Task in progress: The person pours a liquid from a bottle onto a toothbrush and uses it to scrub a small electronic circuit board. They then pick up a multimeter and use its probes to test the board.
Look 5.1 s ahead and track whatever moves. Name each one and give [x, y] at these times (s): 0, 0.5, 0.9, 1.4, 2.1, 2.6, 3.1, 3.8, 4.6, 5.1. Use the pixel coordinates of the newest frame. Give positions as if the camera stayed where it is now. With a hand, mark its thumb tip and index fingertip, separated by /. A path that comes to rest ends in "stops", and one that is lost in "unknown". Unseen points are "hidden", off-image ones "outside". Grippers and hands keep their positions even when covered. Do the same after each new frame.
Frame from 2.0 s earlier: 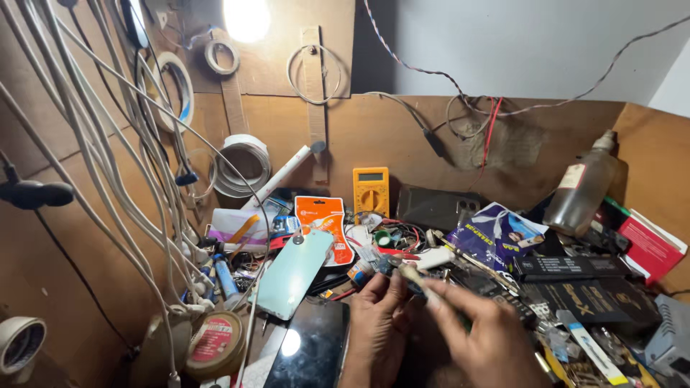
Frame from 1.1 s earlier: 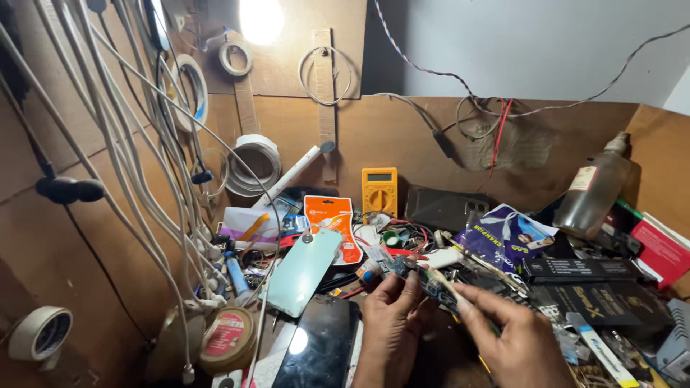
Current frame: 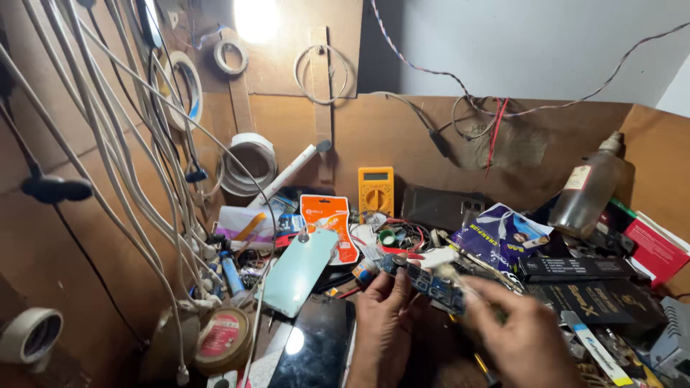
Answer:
blue circuit board: [423, 281] [417, 286] [412, 287] [420, 332] [410, 334] stops
white and green toothbrush: [474, 295] [476, 307] [466, 310] [489, 308] hidden hidden hidden hidden hidden hidden
light blue phone back cover: [299, 272] [299, 272] [299, 272] [299, 272] [295, 269] [315, 259] [316, 260] [314, 242] [300, 248] [272, 268]
left hand: [401, 274]/[410, 270] [406, 277]/[403, 265] [404, 280]/[397, 269] [412, 322]/[382, 300] [332, 271]/[316, 262] [318, 286]/[294, 255] [313, 289]/[291, 258] [322, 265]/[286, 231] [309, 271]/[278, 246] [312, 267]/[294, 249]
right hand: [472, 303]/[470, 283] [471, 320]/[473, 297] [461, 313]/[461, 287] [483, 313]/[488, 300] [465, 316]/[475, 287] [465, 301]/[477, 281] [466, 301]/[476, 287] stops

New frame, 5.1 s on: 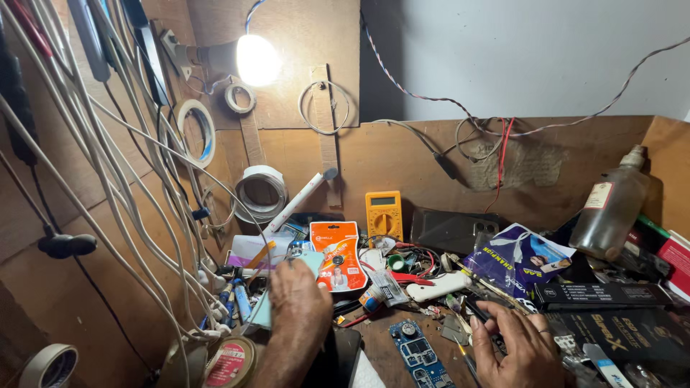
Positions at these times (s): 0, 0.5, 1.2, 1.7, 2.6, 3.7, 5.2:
left hand: [319, 288]/[301, 271] [360, 279]/[353, 272] [359, 257]/[353, 258] [357, 251]/[358, 245] [344, 266]/[346, 260] [324, 307]/[328, 297] [299, 265]/[300, 261]

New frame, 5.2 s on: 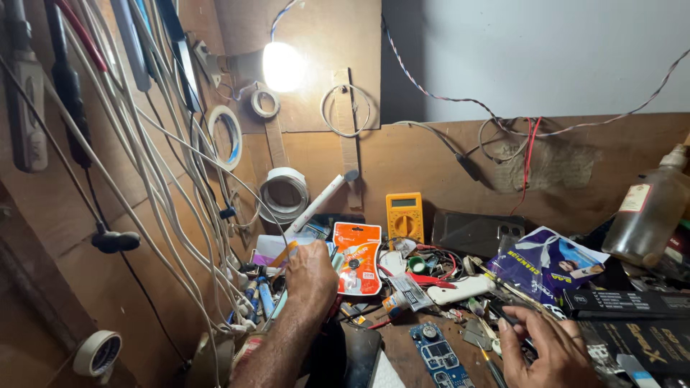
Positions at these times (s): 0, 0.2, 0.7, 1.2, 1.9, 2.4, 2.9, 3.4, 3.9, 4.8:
light blue phone back cover: [302, 287] [323, 274] [319, 291] [299, 297] [324, 288] [326, 290] [303, 290] stops
small jar with blue and orange label: [396, 305] [396, 305] [396, 305] [396, 305] [396, 305] [396, 305] [396, 305] [396, 305] [396, 305] [392, 291]
left hand: [321, 263]/[322, 258] [322, 258]/[322, 256] [309, 250]/[307, 248] [367, 260]/[351, 261] [321, 242]/[312, 245] [326, 244]/[322, 244] [322, 260]/[325, 256] [337, 280]/[338, 273] [331, 301]/[333, 294] [393, 300]/[380, 292]
right hand: [499, 323]/[509, 312] [501, 324]/[511, 314] [504, 325]/[513, 313] [504, 324]/[514, 315] [499, 322]/[509, 313] [498, 323]/[507, 313] [497, 323]/[507, 313] [501, 325]/[510, 317] [414, 309]/[404, 286] [454, 258]/[453, 251]

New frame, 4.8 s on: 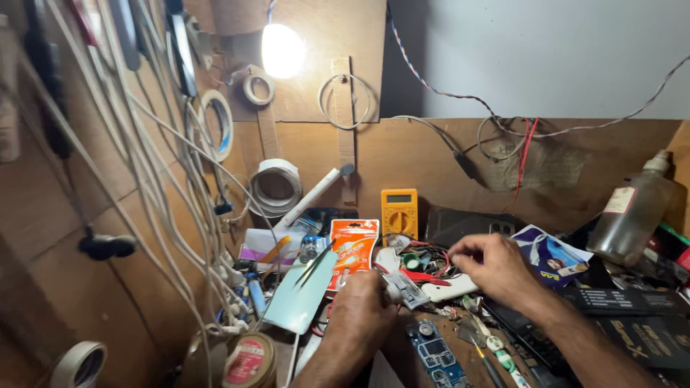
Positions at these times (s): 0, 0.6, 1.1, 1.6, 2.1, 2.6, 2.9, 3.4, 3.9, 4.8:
small jar with blue and orange label: [390, 294] [411, 291] [443, 299] [435, 286] [432, 286] [436, 287] [436, 286] [434, 289] [431, 283] [435, 289]
small whitish jar lid: [453, 259] [453, 259] [466, 262] [461, 243] [440, 282] [443, 284] [442, 282] [439, 283] stops
left hand: [391, 303]/[378, 295] [417, 309]/[407, 289] [446, 310]/[440, 289] [440, 300]/[425, 287] [441, 297]/[431, 281] [435, 297]/[437, 279] [437, 300]/[442, 282] [437, 286]/[440, 285] [424, 276]/[438, 289] [429, 285]/[441, 278]
right hand: [454, 260]/[452, 252] [508, 273]/[514, 270] [474, 269]/[461, 252] [459, 254]/[460, 241] [447, 291]/[441, 274] [441, 291]/[437, 276] [442, 291]/[436, 277] [448, 288]/[435, 274] [452, 296]/[440, 273] [445, 289]/[439, 278]

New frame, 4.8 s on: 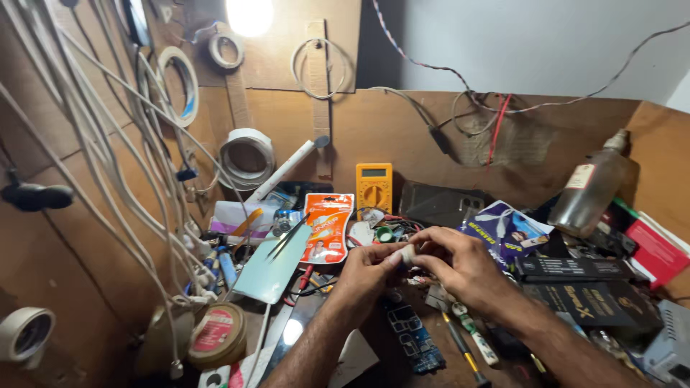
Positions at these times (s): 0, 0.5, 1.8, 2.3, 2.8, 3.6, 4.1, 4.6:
blue circuit board: [411, 331] [411, 331] [411, 331] [411, 331] [401, 324] [393, 335] stops
light blue phone back cover: [272, 265] [272, 265] [272, 265] [272, 265] [272, 265] [272, 265] [229, 277] [223, 278]
orange plastic packet: [327, 228] [327, 228] [327, 228] [327, 228] [327, 228] [323, 218] [296, 208] [290, 202]
small jar with blue and orange label: [405, 257] [409, 257] [426, 233] [482, 238] [479, 248] stops
small whitish jar lid: [410, 254] [414, 254] [436, 229] hidden hidden hidden hidden hidden
red multimeter probe: [305, 278] [305, 278] [305, 278] [305, 278] [305, 278] [305, 278] [305, 278] [310, 248]
left hand: [400, 255]/[412, 248] [404, 255]/[416, 249] [393, 244]/[393, 240] [347, 236]/[342, 233] [296, 264]/[285, 251] [327, 252]/[323, 256] [282, 225]/[278, 234] [276, 229]/[276, 238]
right hand: [415, 257]/[410, 247] [408, 250]/[407, 245] [432, 227]/[432, 224] [479, 232]/[491, 218] [387, 312]/[409, 290] [368, 294]/[389, 294] [318, 263]/[333, 268] [319, 230]/[330, 244]

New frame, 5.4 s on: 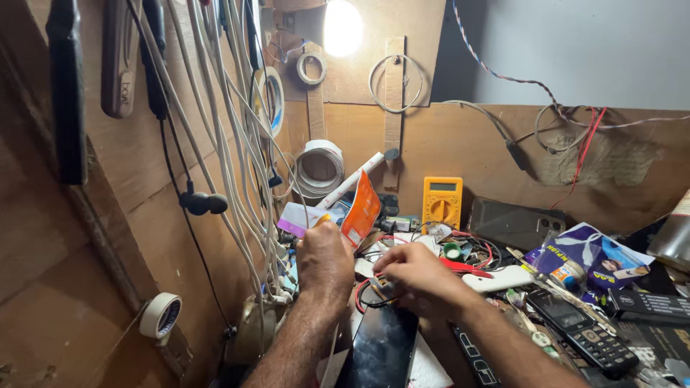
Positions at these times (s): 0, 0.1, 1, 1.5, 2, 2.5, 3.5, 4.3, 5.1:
light blue phone back cover: hidden hidden hidden [298, 281] [318, 272] stops
orange plastic packet: [360, 213] [360, 214] [359, 214] [373, 220] [394, 243] stops
red multimeter probe: hidden hidden hidden [441, 263] [474, 271] [451, 273] [495, 300] [500, 296] [468, 289]
black multimeter probe: hidden hidden hidden [429, 284] [456, 265] [435, 298] [431, 285] [425, 290] [460, 284]
left hand: [337, 232]/[334, 243] [336, 232]/[333, 242] [338, 237]/[336, 244] [343, 250]/[347, 255] [358, 272]/[361, 273] [439, 261]/[443, 283] [439, 304]/[427, 292] [432, 309]/[424, 302] [450, 296]/[448, 286]
right hand: [380, 273]/[374, 271] [366, 278]/[370, 282] [356, 258]/[368, 270] [422, 241]/[425, 253] [456, 246]/[451, 261] [442, 284]/[436, 289] [482, 312]/[485, 311] [482, 306]/[484, 305] [464, 317]/[457, 311]

